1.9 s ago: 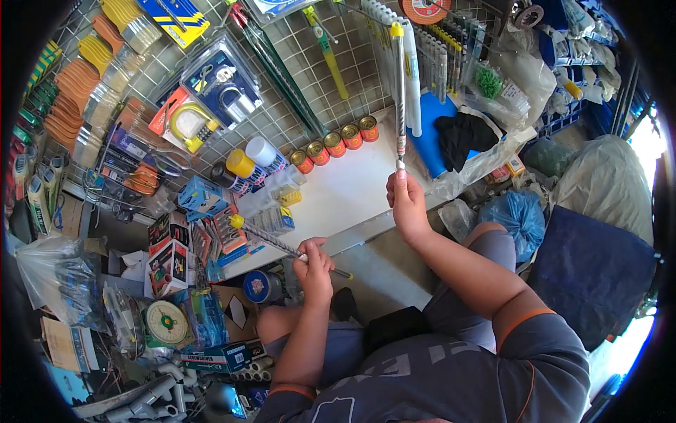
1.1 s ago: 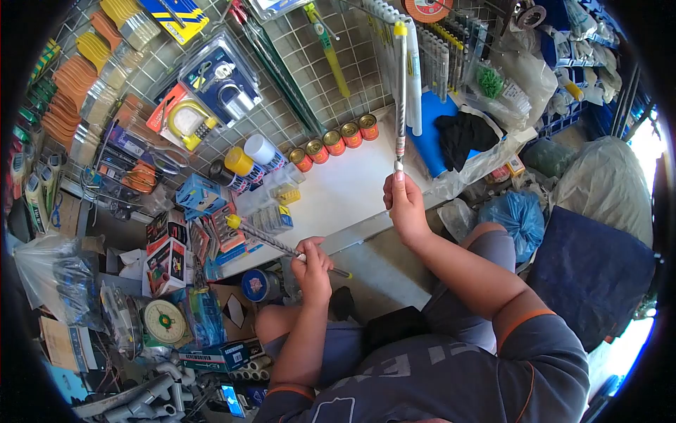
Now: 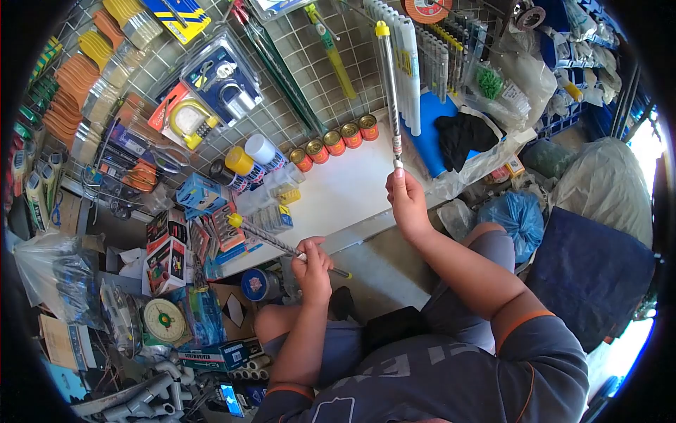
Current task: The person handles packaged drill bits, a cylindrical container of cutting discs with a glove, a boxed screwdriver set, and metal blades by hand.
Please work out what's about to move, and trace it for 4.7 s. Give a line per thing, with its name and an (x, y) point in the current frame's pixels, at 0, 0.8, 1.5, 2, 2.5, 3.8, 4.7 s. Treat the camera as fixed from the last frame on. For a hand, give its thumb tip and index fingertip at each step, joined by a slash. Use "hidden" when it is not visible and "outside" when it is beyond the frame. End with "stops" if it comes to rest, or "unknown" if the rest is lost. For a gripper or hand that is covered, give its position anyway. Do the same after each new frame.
long drill bit in clear tube with yellow cap: (393, 108) (380, 78) (367, 56) (362, 62) stops
long drill bit in clear tube with yellow cap: (287, 249) (293, 238) (302, 226) (318, 222) (311, 228) (314, 226) (400, 119)
left hand: (308, 240)/(322, 242) (313, 231)/(327, 233) (317, 224)/(330, 227) (328, 220)/(339, 223) (321, 226)/(331, 230) (323, 240)/(315, 222) (353, 247)/(354, 231)
right hand: (397, 169)/(389, 188) (387, 123)/(384, 134) (373, 93)/(376, 95) (327, 279)/(325, 275) (305, 327)/(302, 313) (341, 253)/(342, 248) (409, 173)/(400, 174)

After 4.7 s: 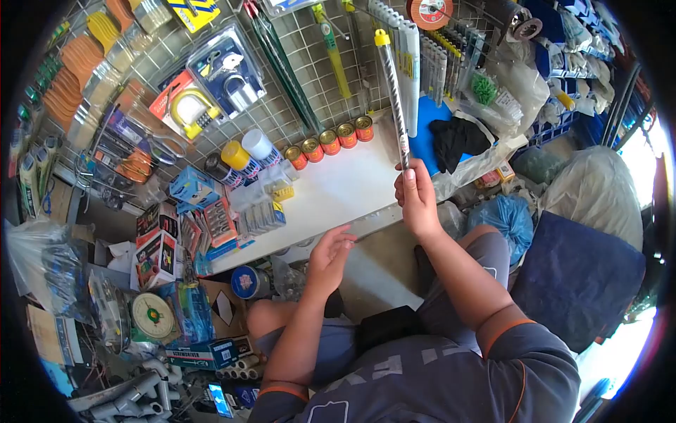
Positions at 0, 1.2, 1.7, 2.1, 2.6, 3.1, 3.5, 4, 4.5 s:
long drill bit in clear tube with yellow cap: (399, 118) (412, 111) (408, 107) (390, 87) (370, 61) stops
left hand: (349, 243)/(349, 227) (359, 251)/(361, 237) (363, 252)/(364, 238) (371, 249)/(374, 236) (376, 252)/(377, 239) (380, 257)/(383, 243) (380, 265)/(382, 250) (378, 270)/(380, 253) outside/(120, 391)
right hand: (406, 170)/(397, 172) (417, 158)/(406, 159) (411, 152)/(402, 155) (390, 122)/(386, 116) (371, 93)/(373, 90) (369, 92)/(377, 85) (385, 143)/(383, 137) (453, 153)/(461, 129) (446, 149)/(452, 137)

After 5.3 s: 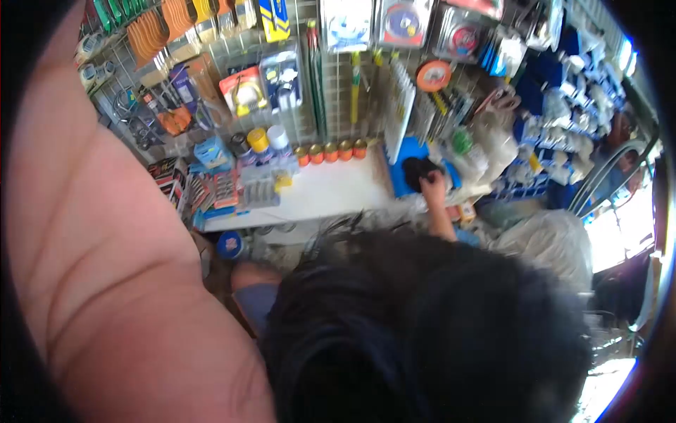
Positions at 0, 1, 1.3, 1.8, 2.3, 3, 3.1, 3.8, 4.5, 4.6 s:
black cloth with white stripe: (420, 172) (382, 195) (325, 222) (285, 271) (304, 254) (310, 258) (312, 268) (297, 285) (327, 237) (326, 238)
left hand: (165, 250)/(118, 183) (245, 375)/(169, 347) (309, 238)/(298, 216) (307, 224)/(319, 225) (319, 233)/(322, 235) (312, 244)/(315, 242) (304, 245)/(308, 242) (290, 244)/(289, 242) (249, 240)/(219, 236) (245, 242)/(214, 234)
right hand: (422, 178)/(429, 176) (369, 195)/(371, 192) (344, 211)/(338, 210) (285, 298)/(279, 294) (302, 256)/(299, 249) (302, 263)/(300, 257) (293, 278)/(289, 273) (295, 285)/(290, 286) (333, 215)/(326, 219) (332, 216)/(325, 219)

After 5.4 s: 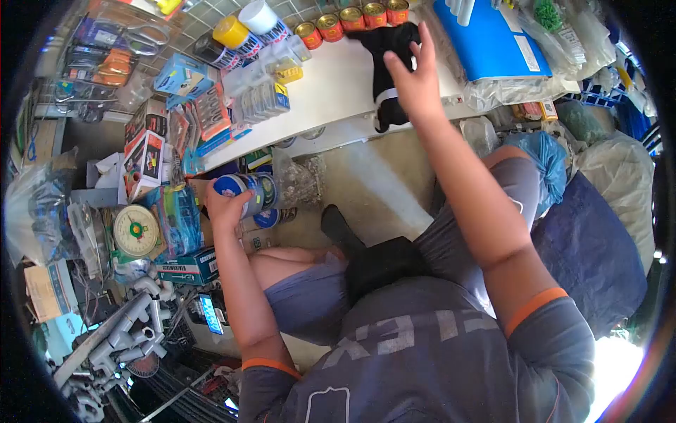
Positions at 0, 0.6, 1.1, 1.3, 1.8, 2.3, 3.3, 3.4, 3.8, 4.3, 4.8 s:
black cloth with white stripe: (389, 70) (361, 104) stops
cylindrical cutting disc container with blue lid: (244, 195) (319, 133) (331, 145) (348, 129) (327, 69) (307, 75) (306, 66) (306, 67) (308, 63) (306, 67) (308, 75)
left hand: (249, 192)/(217, 179) (338, 165)/(294, 86) (361, 198)/(311, 121) (362, 166)/(298, 111) (347, 98)/(293, 58) (328, 102)/(290, 61) (332, 85)/(289, 56) (334, 82)/(286, 54) (340, 80)/(283, 59) (332, 91)/(285, 53) (326, 92)/(280, 53)
right hand: (390, 57)/(418, 35) (358, 101)/(322, 114) (370, 120)/(345, 132) (327, 107)/(339, 65) (294, 69)/(322, 33) (305, 96)/(276, 67) (297, 87)/(278, 50) (299, 88)/(279, 46) (300, 88)/(289, 33) (314, 92)/(274, 50) (325, 91)/(282, 75)

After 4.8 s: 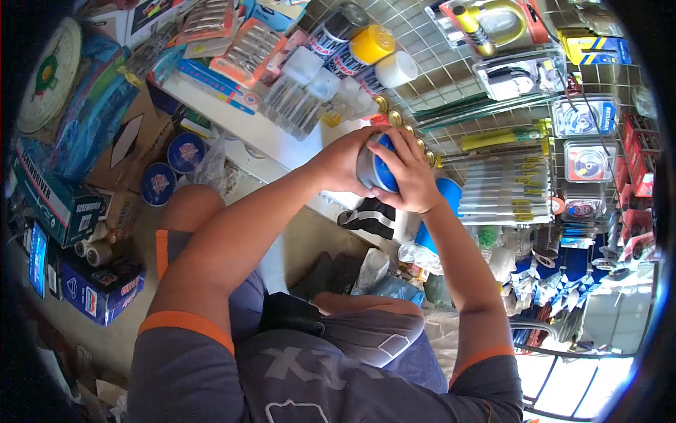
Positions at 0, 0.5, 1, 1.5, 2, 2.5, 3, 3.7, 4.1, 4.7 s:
cylindrical cutting disc container with blue lid: (377, 164) (371, 165) (372, 162) (379, 158) (381, 155) (408, 166) (417, 163) (148, 130) (165, 99) (197, 86)
small clear bit case with yellow base: (335, 111) (335, 111) (335, 111) (335, 111) (335, 111) (335, 111) (335, 111) (335, 111) (336, 148) (334, 118)
left hand: (375, 192)/(388, 127) (372, 195)/(371, 137) (368, 194)/(375, 135) (373, 207)/(365, 143) (375, 186)/(379, 127) (365, 147)/(363, 123) (342, 148)/(413, 153) (85, 234)/(192, 113) (93, 172)/(184, 96) (109, 151)/(216, 82)
right hand: (375, 190)/(372, 146) (361, 183)/(375, 139) (360, 175)/(387, 128) (367, 152)/(409, 125) (370, 174)/(394, 123) (418, 187)/(457, 126) (500, 307)/(571, 249) (335, 216)/(361, 175) (335, 172)/(350, 151) (340, 112)/(362, 124)

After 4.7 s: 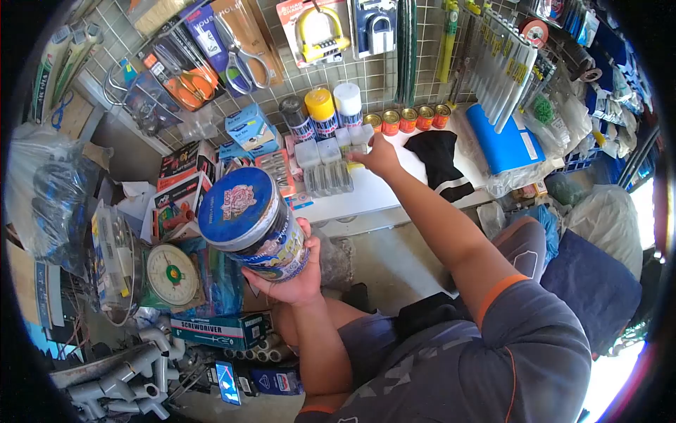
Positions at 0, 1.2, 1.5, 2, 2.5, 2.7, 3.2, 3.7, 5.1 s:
black cloth with white stripe: (439, 162) (461, 174) (444, 199) (511, 135) (521, 134) (434, 177) (439, 197) (469, 205) (473, 173)
cylindrical cutting disc container with blue lid: (255, 225) (371, 183) (401, 211) (401, 198) (394, 191) (389, 202) (400, 196) (422, 187) (431, 173)
left hand: (240, 272)/(261, 217) (333, 208)/(362, 176) (375, 217)/(404, 200) (361, 208)/(387, 190) (351, 209)/(380, 186) (360, 205)/(383, 178) (370, 201)/(396, 177) (379, 199)/(413, 177) (394, 231)/(411, 191)
right hand: (351, 155)/(371, 146) (498, 189)/(474, 130) (447, 212)/(440, 159) (514, 146)/(516, 109) (510, 158)/(533, 119) (460, 204)/(448, 169) (452, 221)/(436, 184) (442, 189)/(450, 151) (461, 159)/(457, 134)

